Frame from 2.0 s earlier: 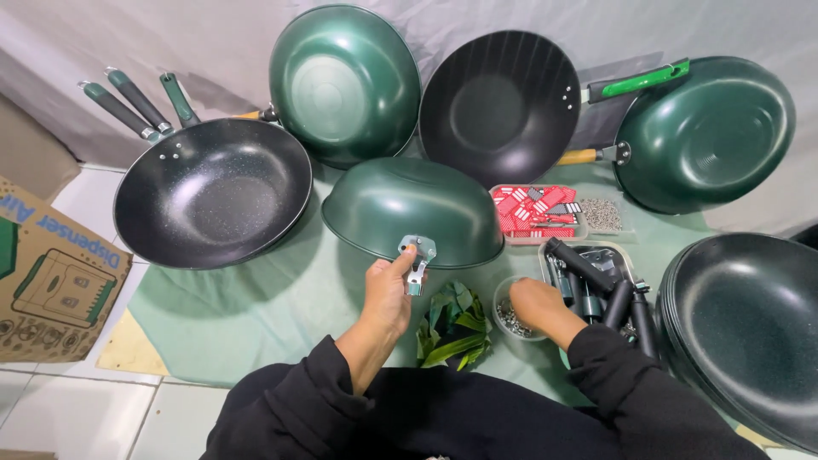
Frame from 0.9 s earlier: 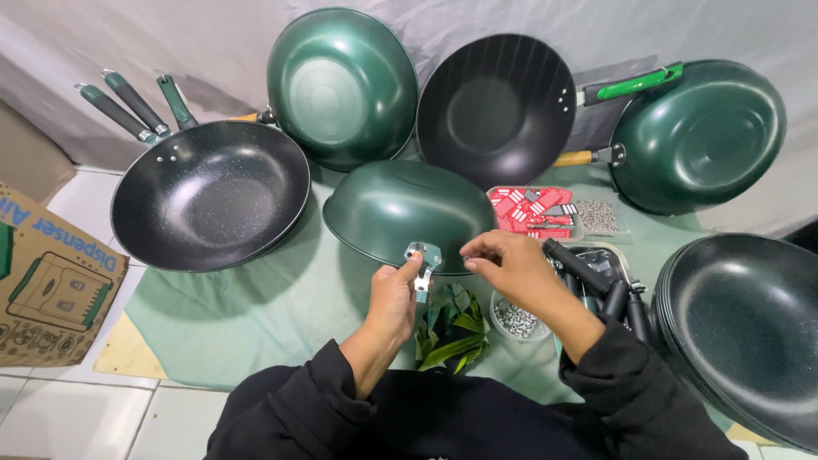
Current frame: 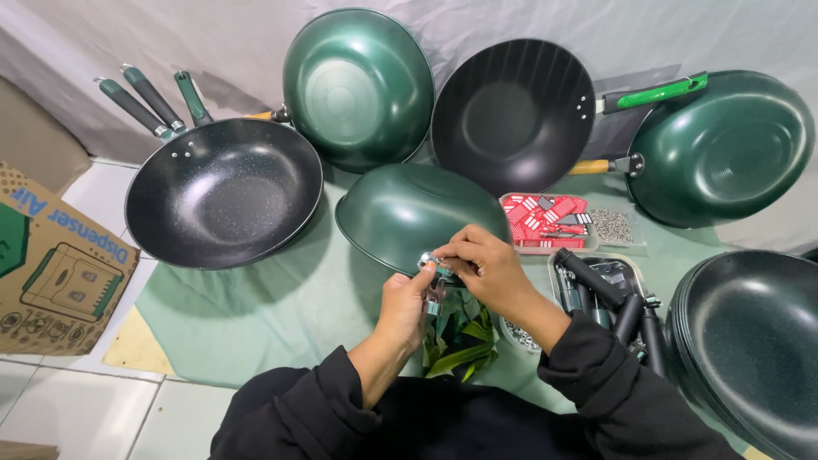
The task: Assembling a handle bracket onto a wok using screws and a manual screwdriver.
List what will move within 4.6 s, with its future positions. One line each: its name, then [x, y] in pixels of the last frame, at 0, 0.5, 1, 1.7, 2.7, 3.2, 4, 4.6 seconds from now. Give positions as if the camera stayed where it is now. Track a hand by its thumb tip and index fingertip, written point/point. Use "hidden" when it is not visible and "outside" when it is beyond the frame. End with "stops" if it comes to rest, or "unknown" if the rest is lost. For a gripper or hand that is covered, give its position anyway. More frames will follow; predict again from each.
left hand: [433, 260]/[425, 275] [436, 261]/[426, 274] [435, 265]/[432, 272] [429, 260]/[418, 277] [437, 278]/[428, 277] stops
right hand: [440, 260]/[437, 259] [442, 262]/[440, 260] [445, 261]/[440, 261] [446, 264]/[450, 253] [446, 258]/[447, 257] [464, 241]/[465, 243] [447, 261]/[450, 259] [451, 256]/[446, 255]

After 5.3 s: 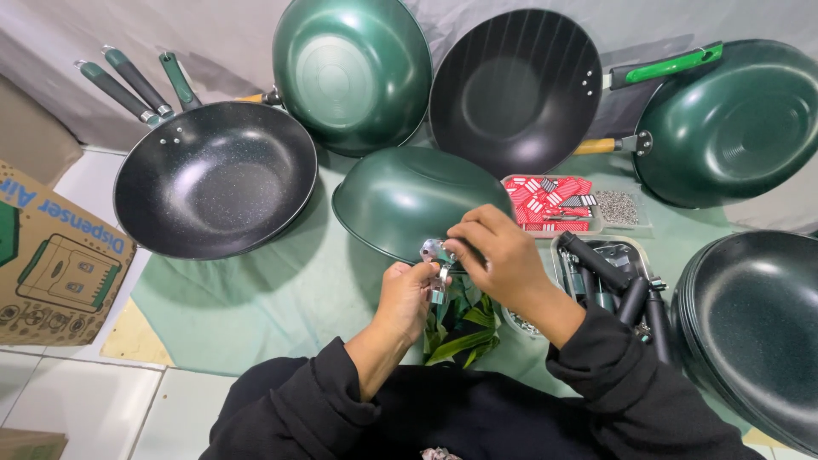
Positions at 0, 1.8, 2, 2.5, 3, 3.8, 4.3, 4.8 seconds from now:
right hand: [448, 240]/[452, 236] [448, 239]/[446, 238] [448, 238]/[447, 236] [456, 232]/[453, 229] [447, 243]/[442, 241] [461, 227]/[459, 225] [445, 244]/[440, 247] [442, 245]/[445, 247]

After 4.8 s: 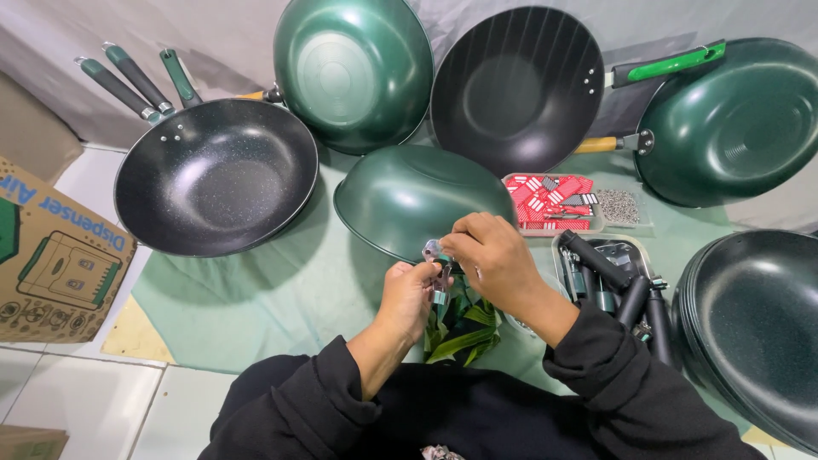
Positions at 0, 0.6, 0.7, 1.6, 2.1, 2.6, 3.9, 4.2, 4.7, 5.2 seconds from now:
right hand: [443, 243]/[446, 245] [455, 232]/[454, 233] [450, 236]/[448, 236] [442, 243]/[446, 244] [441, 242]/[447, 243] [440, 243]/[447, 246] [443, 245]/[445, 243] [441, 242]/[447, 243] [441, 244]/[450, 246] [460, 234]/[462, 237]

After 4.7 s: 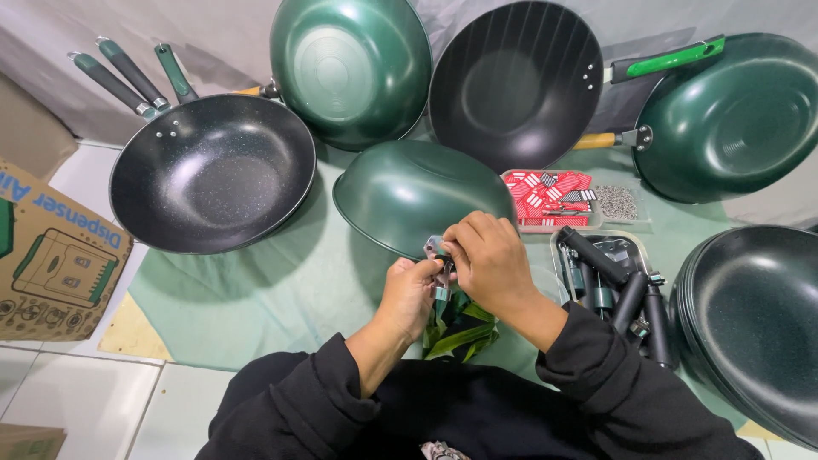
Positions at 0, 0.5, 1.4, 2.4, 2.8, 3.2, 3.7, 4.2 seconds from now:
left hand: [441, 260]/[434, 255] [441, 261]/[434, 253] [424, 237]/[420, 247] [435, 239]/[428, 246] [441, 240]/[430, 247] [437, 245]/[431, 250] [430, 239]/[424, 248] [433, 239]/[425, 248]
right hand: [440, 239]/[449, 241] [460, 229]/[462, 232] [503, 246]/[505, 238] [536, 292]/[532, 295] [530, 291]/[530, 293] [531, 293]/[530, 294] [512, 303]/[511, 294] [424, 292]/[418, 280]

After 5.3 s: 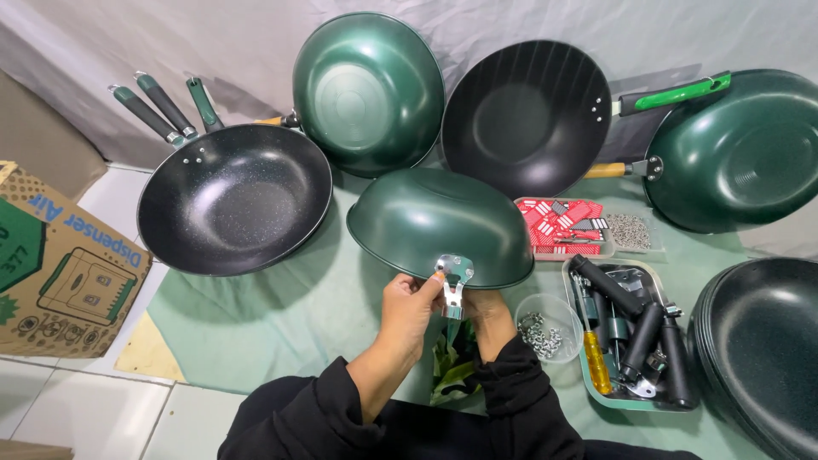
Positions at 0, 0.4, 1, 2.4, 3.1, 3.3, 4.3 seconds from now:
right hand: [461, 279]/[451, 267] [465, 281]/[453, 266] [460, 282]/[450, 265] [458, 289]/[456, 264] [507, 308]/[496, 297] [576, 279]/[566, 271] [546, 323]/[542, 326]

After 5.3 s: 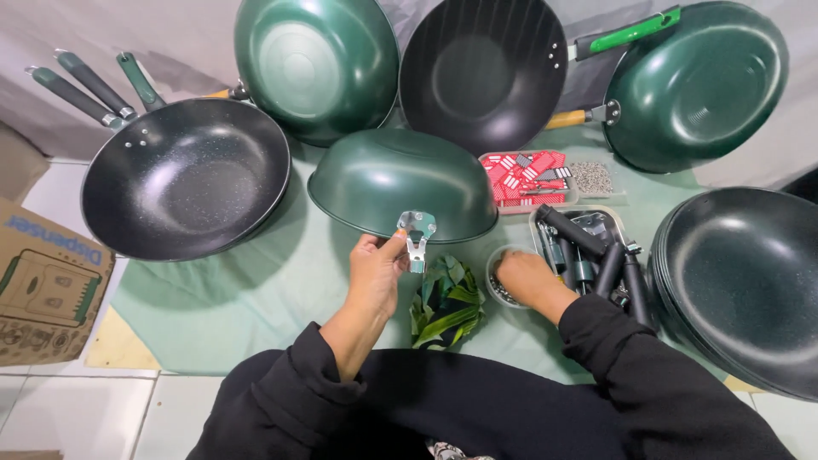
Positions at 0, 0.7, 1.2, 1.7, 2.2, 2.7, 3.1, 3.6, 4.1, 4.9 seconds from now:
metal handle bracket: [417, 236] [421, 240] [421, 241] [424, 255] [424, 257] [426, 259] [425, 259] [424, 257] [424, 257] [426, 249]
left hand: [407, 229]/[397, 227] [410, 233]/[404, 232] [407, 236]/[405, 235] [404, 241]/[405, 238] [405, 240]/[407, 239] [406, 240]/[406, 239] [406, 241]/[407, 241] [405, 240]/[406, 243] [401, 237]/[403, 247] [396, 233]/[396, 251]
right hand: [507, 269]/[511, 273] [510, 221]/[501, 218] [426, 228]/[423, 224] [401, 237]/[403, 231] [403, 235]/[403, 231] [406, 231]/[404, 230] [406, 232]/[404, 231] [408, 233]/[409, 231] [406, 235]/[410, 230] [437, 201]/[436, 197]

